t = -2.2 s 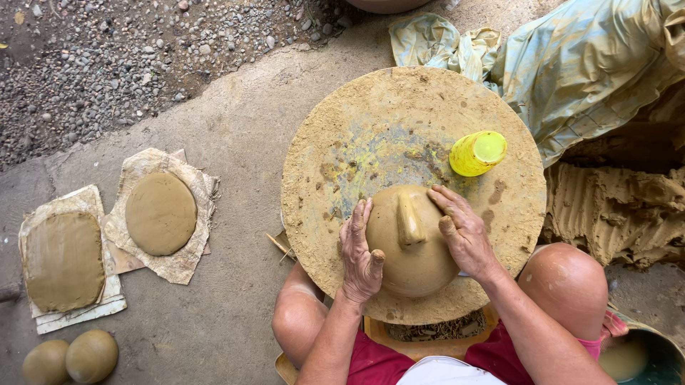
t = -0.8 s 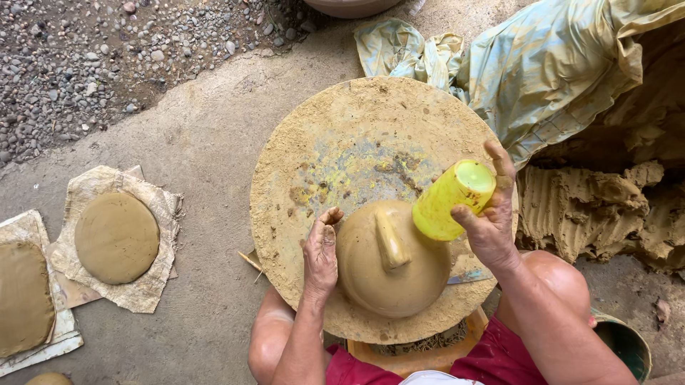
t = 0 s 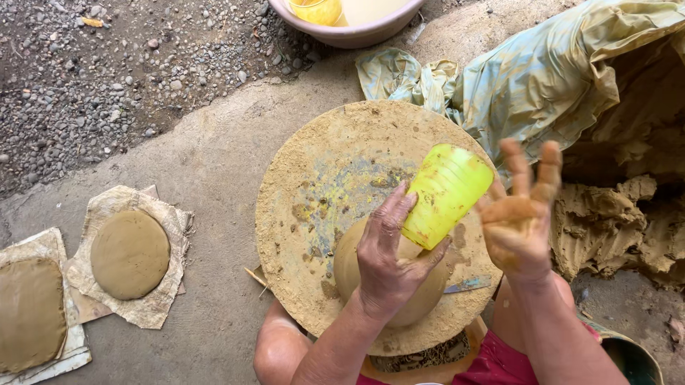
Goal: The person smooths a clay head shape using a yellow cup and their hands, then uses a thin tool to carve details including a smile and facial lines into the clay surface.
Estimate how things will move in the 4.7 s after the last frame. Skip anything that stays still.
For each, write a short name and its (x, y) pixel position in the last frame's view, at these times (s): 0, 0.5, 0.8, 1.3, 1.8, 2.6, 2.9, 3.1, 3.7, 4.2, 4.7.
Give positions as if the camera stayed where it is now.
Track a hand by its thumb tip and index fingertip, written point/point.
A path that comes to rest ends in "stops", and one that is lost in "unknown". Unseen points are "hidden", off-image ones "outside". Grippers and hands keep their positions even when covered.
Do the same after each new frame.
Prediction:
yellow plastic cup: (445, 196) (453, 206) (437, 210) (429, 209) (434, 210) (432, 212) (433, 211) (431, 212) (427, 211) stops
left hand: (453, 239)/(411, 193) (339, 224)/(321, 207) (348, 234)/(343, 221) (348, 233)/(343, 222) (346, 233)/(341, 219) (346, 233)/(342, 220) (345, 232)/(341, 220) (345, 233)/(341, 220) (335, 257)/(328, 239) (358, 272)/(342, 249) (356, 271)/(343, 248)
right hand: (491, 238)/(547, 154) (431, 219)/(469, 175) (412, 221)/(448, 178) (428, 216)/(435, 177) (424, 221)/(441, 172) (416, 218)/(436, 180) (418, 218)/(437, 180) (414, 219)/(433, 181) (406, 221)/(428, 183) (402, 216)/(423, 178) (405, 219)/(429, 181)

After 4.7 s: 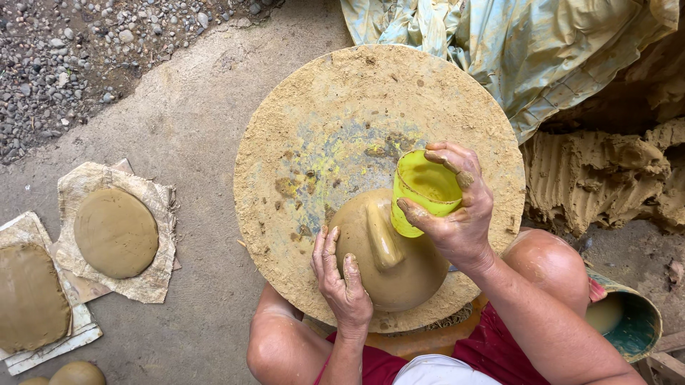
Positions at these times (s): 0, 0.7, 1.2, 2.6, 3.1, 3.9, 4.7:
yellow plastic cup: (425, 191) (435, 190) (497, 145) (461, 255) stops
clay head with nose: (389, 251) (390, 249) (390, 246) (379, 242) (377, 247) (366, 249) (364, 247)
left hand: (350, 256)/(335, 230) (348, 257)/(334, 229) (328, 218)/(302, 187) (335, 237)/(317, 212) (334, 239)/(320, 212) (325, 231)/(312, 205) (328, 229)/(314, 201)
right hand: (402, 202)/(429, 156) (417, 194)/(445, 148) (480, 195)/(558, 138) (414, 231)/(413, 194) (397, 201)/(393, 186) (408, 243)/(392, 216) (397, 222)/(388, 204)

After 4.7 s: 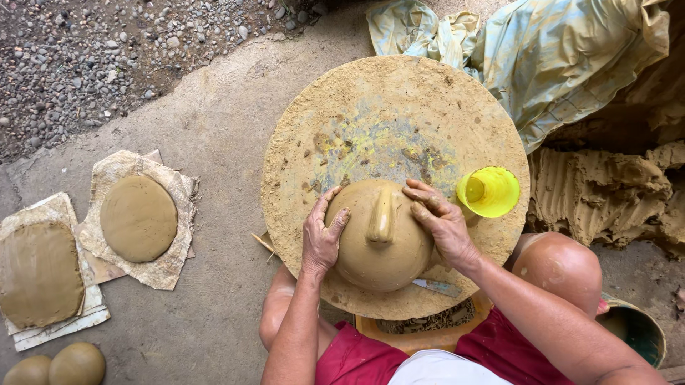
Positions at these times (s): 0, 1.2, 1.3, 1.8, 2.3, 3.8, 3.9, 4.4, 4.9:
right hand: (413, 211)/(405, 196) (400, 222)/(402, 194) (401, 215)/(403, 194) (396, 231)/(403, 190) (399, 220)/(404, 191) (417, 227)/(431, 198) (420, 214)/(434, 182) (412, 207)/(418, 188) (436, 209)/(419, 193)

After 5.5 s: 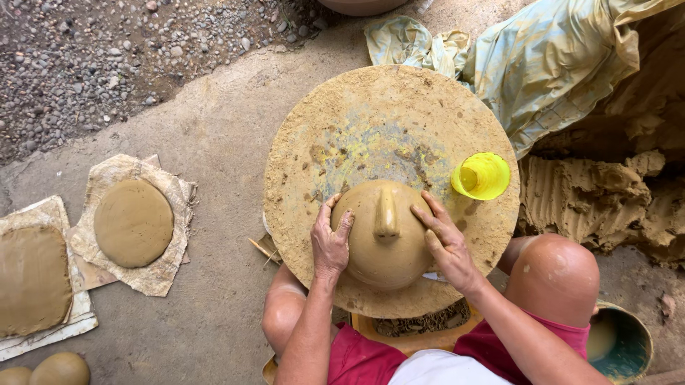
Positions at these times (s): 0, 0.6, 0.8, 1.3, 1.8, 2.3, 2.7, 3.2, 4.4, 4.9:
yellow plastic cup: (481, 176) (481, 176) (481, 176) (481, 176) (481, 176) (481, 176) (481, 176) (481, 176) (484, 156) outside
clay head with nose: (383, 234) (386, 233) (395, 236) (395, 233) (401, 232) (399, 231) (400, 231) (396, 232) (398, 229) (394, 223)
left hand: (351, 210)/(338, 196) (331, 221)/(328, 196) (366, 246)/(374, 211) (379, 239)/(350, 195) (380, 229)/(373, 199) (343, 224)/(344, 190) (370, 228)/(360, 199) (371, 233)/(366, 203) (401, 275)/(349, 233) (473, 365)/(435, 296)
right hand: (426, 235)/(413, 211) (432, 239)/(413, 214) (448, 244)/(436, 217) (434, 205)/(417, 189) (439, 209)/(433, 180) (443, 206)/(436, 179) (439, 208)/(432, 182) (446, 204)/(423, 195) (454, 183)/(499, 118) (443, 366)/(453, 300)

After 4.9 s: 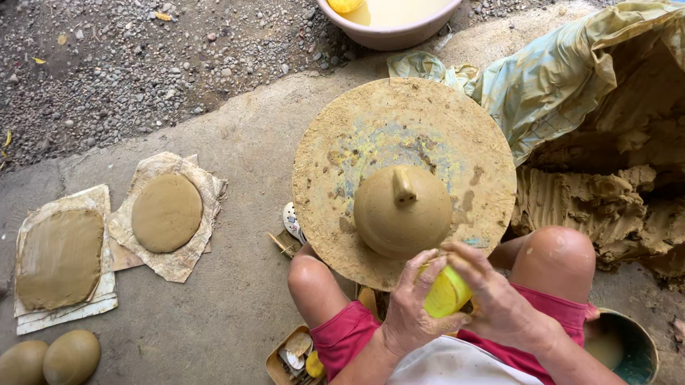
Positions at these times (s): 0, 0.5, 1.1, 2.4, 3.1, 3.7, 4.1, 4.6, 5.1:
yellow plastic cup: (445, 290) (508, 279) (595, 232) (478, 134) (547, 162) (549, 212) (552, 211) (541, 203) (537, 204)
clay head with nose: (402, 211) (402, 211) (402, 211) (412, 190) (422, 185) (439, 163) (440, 140) (428, 119) (406, 114)
round pottery turntable: (405, 184) (405, 184) (405, 184) (403, 151) (401, 158) (404, 163) (407, 158) stops
left hand: (469, 322)/(436, 257) (446, 315)/(414, 269) (355, 235)/(335, 219) (356, 182)/(368, 174) (374, 202)/(369, 179) (426, 210)/(392, 186) (410, 219)/(408, 208) (362, 199)/(358, 189) (372, 204)/(342, 189)
right hand: (442, 326)/(451, 251) (509, 282)/(531, 235) (574, 250)/(641, 219) (504, 124)/(483, 125) (569, 175)/(573, 163) (561, 230)/(590, 209) (549, 230)/(593, 202) (533, 225)/(579, 198) (524, 227)/(571, 200)

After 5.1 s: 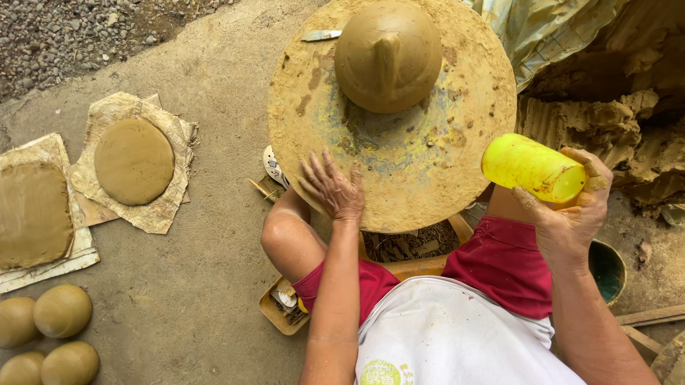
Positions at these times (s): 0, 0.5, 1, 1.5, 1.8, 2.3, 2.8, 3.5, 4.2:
yellow plastic cup: (533, 169) (496, 145) (437, 75) (427, 69) (424, 69) stops
clay head with nose: (387, 57) (370, 61) stops
left hand: (354, 163)/(319, 148) (381, 170)/(351, 153) (386, 171)/(357, 154) stops
right hand: (515, 191)/(568, 160) (480, 167)/(523, 137) (425, 107)/(443, 63) (429, 101)/(427, 59) (428, 102)/(422, 65) (432, 97)/(420, 64) (433, 98)/(418, 65) (434, 99)/(416, 67) (435, 99)/(413, 68)

